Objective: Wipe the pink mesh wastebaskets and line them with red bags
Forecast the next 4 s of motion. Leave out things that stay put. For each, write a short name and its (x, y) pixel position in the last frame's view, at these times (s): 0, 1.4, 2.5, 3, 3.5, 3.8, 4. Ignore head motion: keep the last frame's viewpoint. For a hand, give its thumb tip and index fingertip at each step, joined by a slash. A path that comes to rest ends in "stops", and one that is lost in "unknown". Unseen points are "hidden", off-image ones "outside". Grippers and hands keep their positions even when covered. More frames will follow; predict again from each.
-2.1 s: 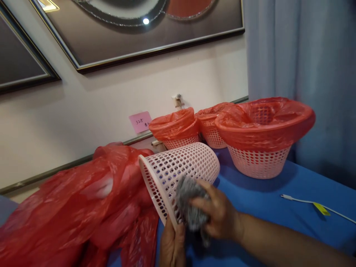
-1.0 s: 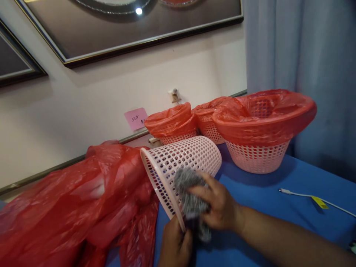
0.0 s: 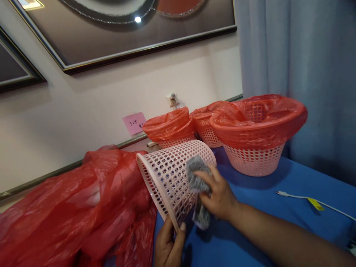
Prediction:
gray cleaning cloth: (199, 185) (213, 172) (212, 173) (213, 171) (209, 174) (189, 204) (196, 190)
left hand: (185, 222)/(184, 205) (188, 233)/(197, 208) (185, 222)/(181, 204) (190, 233)/(196, 201) (194, 231)/(197, 203) (188, 229)/(181, 206) (184, 228)/(180, 207)
right hand: (203, 191)/(195, 172) (210, 168)/(208, 155) (211, 169)/(208, 156) (212, 168)/(208, 154) (209, 172)/(204, 157) (196, 227)/(180, 205) (200, 197)/(191, 178)

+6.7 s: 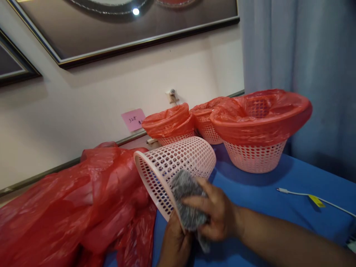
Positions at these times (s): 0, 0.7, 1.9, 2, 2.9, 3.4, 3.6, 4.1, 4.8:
gray cleaning cloth: (189, 202) (197, 185) (186, 224) (192, 199) (209, 172) (190, 206) (213, 167) (199, 183) (212, 170)
right hand: (196, 213)/(184, 191) (203, 192)/(193, 173) (197, 250)/(181, 226) (200, 209)/(190, 187) (210, 167)/(206, 154) (199, 214)/(187, 194) (212, 165)/(208, 152) (203, 189)/(194, 171) (211, 167)/(207, 153)

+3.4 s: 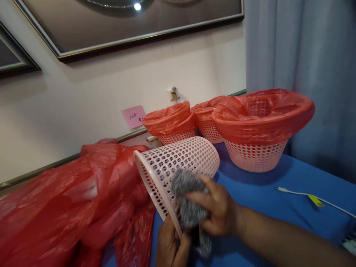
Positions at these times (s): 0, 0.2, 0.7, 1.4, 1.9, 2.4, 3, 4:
gray cleaning cloth: (191, 202) (214, 166) (199, 180) (213, 168) (199, 179) (213, 165) (211, 168) (214, 164)
left hand: (186, 228)/(184, 204) (181, 222)/(179, 199) (185, 223)/(189, 200) (189, 228)/(198, 199) (185, 218)/(184, 199) (186, 221)/(186, 199) (187, 223)/(192, 197) (182, 226)/(185, 198)
right hand: (199, 211)/(188, 191) (213, 164)/(209, 150) (203, 187)/(195, 169) (211, 165)/(208, 151) (202, 193)/(192, 174) (213, 163)/(209, 150) (212, 164)/(207, 151) (214, 161)/(211, 147)

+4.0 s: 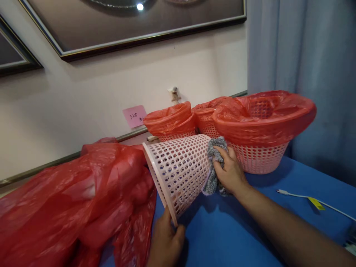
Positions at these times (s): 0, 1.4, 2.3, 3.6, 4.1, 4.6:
pink mesh wastebasket: (177, 170) (177, 176) (172, 175) (174, 174) (172, 172) (180, 176)
gray cleaning cloth: (215, 165) (200, 183) (210, 170) (196, 190) (193, 203) (195, 197)
left hand: (182, 227)/(185, 198) (183, 225)/(176, 202) (191, 222)/(184, 197) (192, 222)/(195, 200) (189, 226)/(176, 197) (189, 241)/(189, 212)
right hand: (215, 162)/(211, 148) (203, 188)/(195, 172) (210, 168)/(205, 154) (200, 197)/(190, 179) (197, 219)/(182, 200) (200, 207)/(190, 188)

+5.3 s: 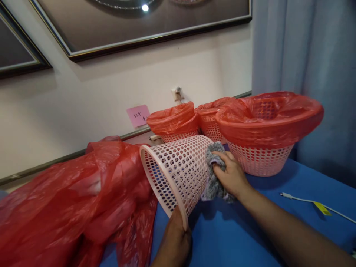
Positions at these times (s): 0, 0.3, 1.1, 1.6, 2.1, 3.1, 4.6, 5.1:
pink mesh wastebasket: (177, 173) (176, 171) (176, 175) (176, 173) (174, 174) (175, 177) (176, 174) (168, 179)
gray cleaning cloth: (215, 171) (203, 180) (218, 168) (199, 191) (214, 171) (194, 216) (218, 166) (207, 176)
left hand: (188, 226)/(196, 197) (190, 221)/(182, 194) (188, 222)/(191, 201) (193, 221)/(198, 200) (189, 226)/(195, 198) (196, 230)/(188, 199) (192, 231)/(200, 202) (183, 174)/(185, 164)
right hand: (215, 165)/(210, 154) (206, 187)/(196, 170) (217, 161)/(214, 152) (203, 204)/(192, 183) (214, 164)/(210, 154) (201, 241)/(186, 217) (219, 158)/(215, 149) (208, 179)/(205, 155)

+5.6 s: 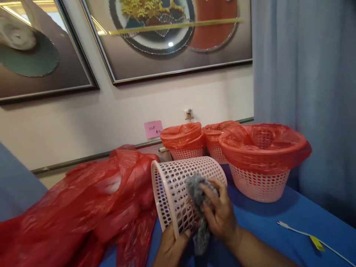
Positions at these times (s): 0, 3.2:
right hand: (207, 199)/(202, 184) (199, 216)/(194, 198)

